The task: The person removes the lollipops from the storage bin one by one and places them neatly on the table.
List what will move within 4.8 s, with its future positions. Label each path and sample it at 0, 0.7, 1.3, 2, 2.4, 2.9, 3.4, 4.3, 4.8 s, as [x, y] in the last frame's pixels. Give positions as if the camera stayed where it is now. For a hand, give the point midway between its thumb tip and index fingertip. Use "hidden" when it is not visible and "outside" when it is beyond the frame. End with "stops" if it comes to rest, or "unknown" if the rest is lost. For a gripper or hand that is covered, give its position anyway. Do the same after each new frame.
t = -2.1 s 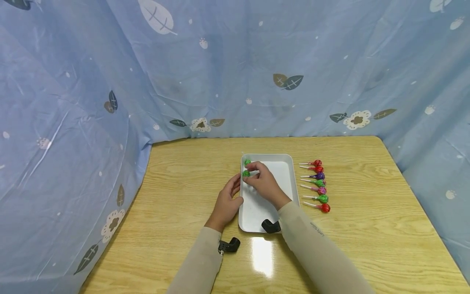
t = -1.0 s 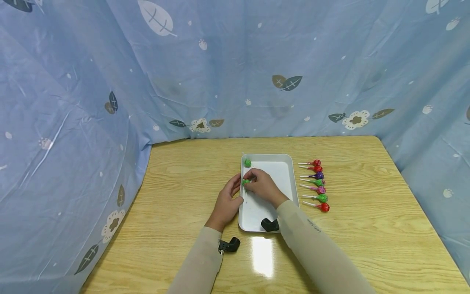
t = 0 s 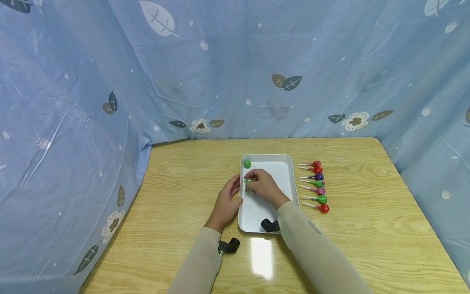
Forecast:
green lollipop: [248, 181] [254, 176] [264, 179] [271, 182] [279, 182] [290, 185] [299, 189] [318, 201] [324, 209]
right hand: [247, 182] [255, 177] [266, 180] [275, 183] [282, 184] [291, 187] [300, 190] [319, 201] [326, 209]

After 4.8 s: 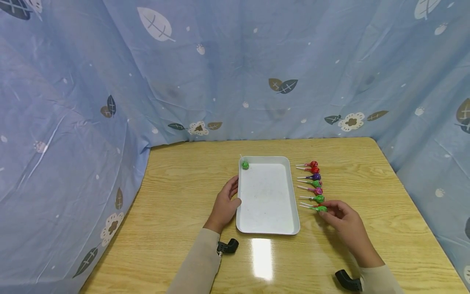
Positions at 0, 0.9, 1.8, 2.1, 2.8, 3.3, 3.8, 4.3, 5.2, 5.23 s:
right hand: [323, 209] [326, 216] [325, 217] [325, 218] [327, 216] [328, 202] [314, 190] [297, 186] [271, 177] [271, 177]

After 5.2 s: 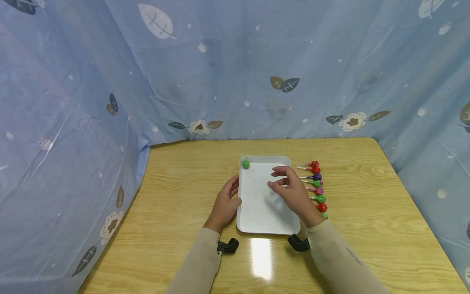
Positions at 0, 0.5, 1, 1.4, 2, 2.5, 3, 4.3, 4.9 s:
green lollipop: [246, 164] [246, 164] [246, 164] [246, 164] [244, 168] [244, 172] [244, 170] [272, 158] [281, 164]
right hand: [272, 177] [264, 170] [258, 166] [254, 162] [244, 171] [244, 173] [244, 170] [273, 157] [283, 165]

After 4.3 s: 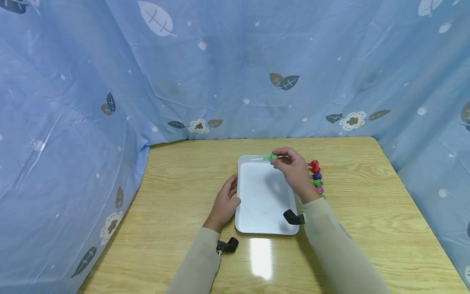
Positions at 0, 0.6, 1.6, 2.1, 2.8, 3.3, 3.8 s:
green lollipop: [272, 158] [281, 164] [294, 184] [303, 194] [327, 217] [324, 226] [325, 224]
right hand: [274, 157] [283, 164] [297, 184] [305, 194] [329, 218] [329, 228] [330, 226]

